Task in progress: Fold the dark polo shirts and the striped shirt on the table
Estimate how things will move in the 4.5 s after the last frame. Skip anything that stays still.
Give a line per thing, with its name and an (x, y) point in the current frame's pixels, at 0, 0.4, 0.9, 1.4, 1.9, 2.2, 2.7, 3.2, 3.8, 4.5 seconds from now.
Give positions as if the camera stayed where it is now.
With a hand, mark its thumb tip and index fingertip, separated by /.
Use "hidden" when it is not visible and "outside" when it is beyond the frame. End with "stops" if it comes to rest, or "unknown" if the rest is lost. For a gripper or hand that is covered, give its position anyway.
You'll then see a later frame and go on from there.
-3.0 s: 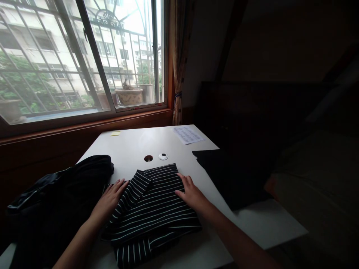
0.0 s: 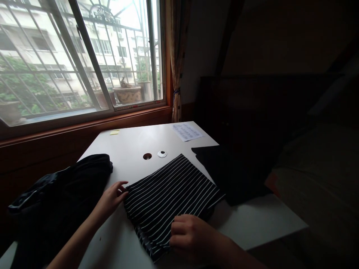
left hand: (129, 191)/(129, 184) (126, 193)/(128, 186) (166, 196)/(170, 183) (156, 193)/(160, 179) (180, 206)/(186, 191) (179, 212)/(187, 197) (191, 265)/(207, 245) (167, 236)/(177, 228) (143, 192)/(145, 179) (124, 210)/(137, 209)
right hand: (173, 249)/(180, 250) outside/(183, 264) (190, 194)/(185, 178) (203, 219)/(195, 196) (177, 175)/(175, 164) (179, 167)/(179, 158) (185, 168)/(180, 161) (198, 179)/(196, 171) (188, 166)/(188, 160) (197, 245)/(188, 229)

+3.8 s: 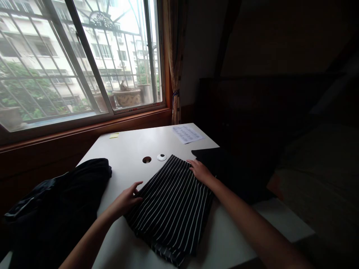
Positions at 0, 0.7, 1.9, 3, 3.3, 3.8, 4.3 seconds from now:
black shirt with white stripes: (171, 208) (171, 210) (172, 211) (175, 193) (176, 192) (174, 181) (177, 183)
left hand: (142, 197)/(144, 184) (122, 216)/(135, 216) (116, 234)/(134, 231) (117, 177)/(116, 167) (144, 156)/(144, 157) (142, 145)/(141, 144) (174, 201)/(179, 187)
right hand: (187, 169)/(187, 163) (198, 255)/(188, 237) (209, 237)/(196, 231) (208, 158)/(204, 153) (187, 156)/(185, 154) (190, 148)/(188, 145) (178, 174)/(174, 166)

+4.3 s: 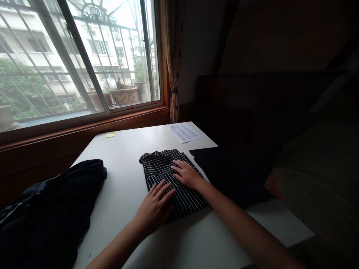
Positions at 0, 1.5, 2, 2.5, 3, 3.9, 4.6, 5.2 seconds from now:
black shirt with white stripes: (174, 185) (172, 183) (214, 191) (242, 180) (230, 185) (232, 183) stops
left hand: (171, 205)/(176, 190) (160, 203)/(166, 196) (171, 182)/(172, 192) (195, 144)/(195, 146) (203, 159)/(196, 156) (199, 152)/(198, 154) unknown
right hand: (175, 175)/(172, 167) (207, 206)/(201, 197) (255, 178)/(249, 168) (244, 134)/(244, 132) (233, 155)/(234, 152) (234, 151)/(235, 144) (242, 163)/(241, 156) (242, 164)/(239, 158)

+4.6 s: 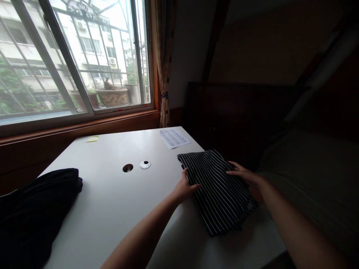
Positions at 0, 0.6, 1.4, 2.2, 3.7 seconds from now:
right hand: (227, 170)/(226, 163) (227, 171)/(224, 165) (194, 168)/(193, 161) (206, 184)/(204, 171) (178, 161)/(181, 155)

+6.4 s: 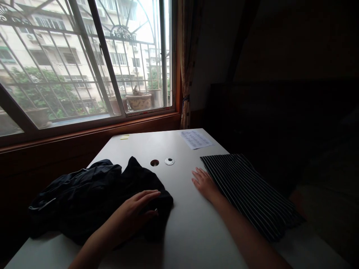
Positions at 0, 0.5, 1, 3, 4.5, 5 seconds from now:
black polo shirt with chest logo: (121, 205) (124, 215) (127, 216) (199, 218) (137, 223) (148, 225)
left hand: (153, 212)/(162, 195) (114, 229)/(118, 210) (119, 216)/(124, 207) (99, 189)/(103, 175) (84, 217)/(87, 218) (129, 205)/(132, 198)
right hand: (194, 179)/(193, 172) (193, 179)/(190, 174) (161, 227)/(164, 220) (268, 167)/(266, 161) (200, 169)/(197, 158) (189, 218)/(194, 215)

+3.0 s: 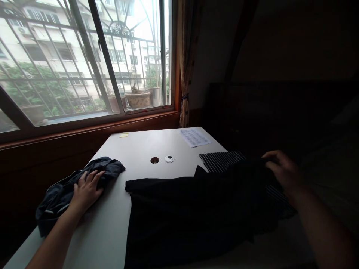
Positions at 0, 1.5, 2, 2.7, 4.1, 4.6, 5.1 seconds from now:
black polo shirt with chest logo: (199, 213) (140, 218) (151, 219) (161, 218) stops
left hand: (100, 186)/(104, 172) (88, 213)/(90, 214) (131, 201)/(134, 194) (123, 210)/(121, 213) unknown
right hand: (266, 162)/(264, 157) (201, 165)/(198, 155) (191, 212)/(196, 210) (226, 188)/(228, 190) (218, 190)/(215, 189) (219, 195)/(209, 192) (215, 217)/(210, 208)

